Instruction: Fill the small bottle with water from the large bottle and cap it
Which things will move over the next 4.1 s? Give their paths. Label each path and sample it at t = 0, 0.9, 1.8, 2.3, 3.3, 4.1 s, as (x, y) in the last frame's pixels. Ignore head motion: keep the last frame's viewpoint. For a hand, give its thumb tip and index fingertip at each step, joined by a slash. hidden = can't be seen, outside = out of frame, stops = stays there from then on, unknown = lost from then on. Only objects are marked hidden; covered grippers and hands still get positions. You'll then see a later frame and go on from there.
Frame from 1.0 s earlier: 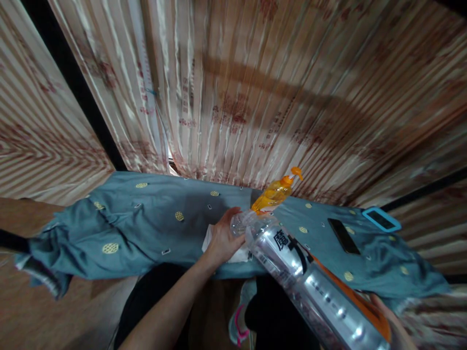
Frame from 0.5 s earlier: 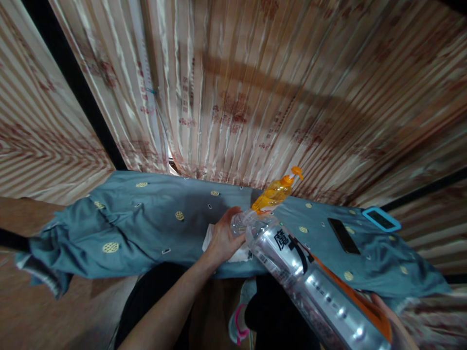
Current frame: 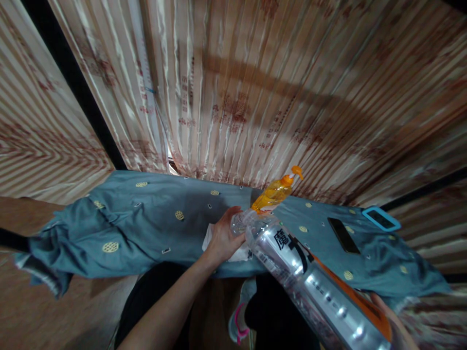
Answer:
right hand: (370, 301)/(360, 270) (377, 306)/(362, 268) (367, 298)/(359, 276) (369, 306)/(359, 278) (360, 327)/(357, 288) (357, 309)/(363, 273)

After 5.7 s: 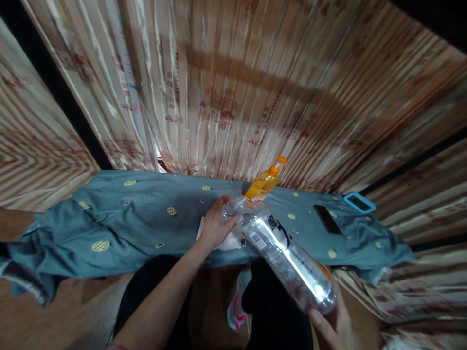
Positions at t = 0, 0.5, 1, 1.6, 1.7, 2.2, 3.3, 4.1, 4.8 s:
large clear plastic bottle with silver and orange label: (285, 256) (281, 257) (284, 260) (290, 263) (291, 264) (295, 265) (300, 268) (301, 266) (304, 265)
right hand: (310, 300)/(315, 267) (303, 308)/(311, 269) (308, 311)/(318, 273) (313, 313)/(324, 276) (315, 314)/(325, 276) (314, 318)/(331, 279) (326, 320)/(339, 279) (327, 318)/(344, 281) (327, 314)/(350, 280)

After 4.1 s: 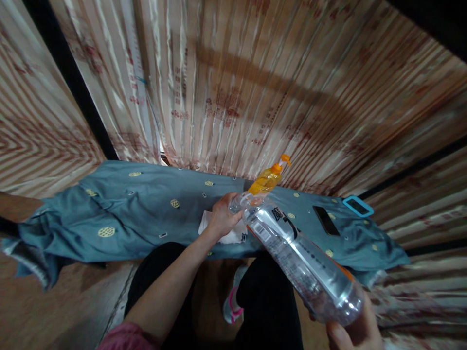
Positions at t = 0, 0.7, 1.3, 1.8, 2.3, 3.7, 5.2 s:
right hand: (323, 308)/(340, 276) (324, 304)/(347, 274) (327, 303)/(347, 273) (326, 304)/(351, 273) (332, 305)/(351, 271) (329, 302)/(348, 270) unknown

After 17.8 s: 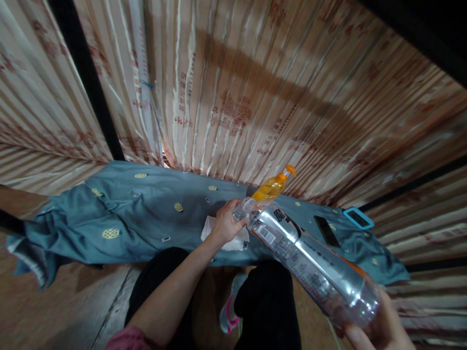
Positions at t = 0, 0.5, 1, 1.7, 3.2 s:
large clear plastic bottle with silver and orange label: (311, 265) hidden hidden (313, 261) (306, 251)

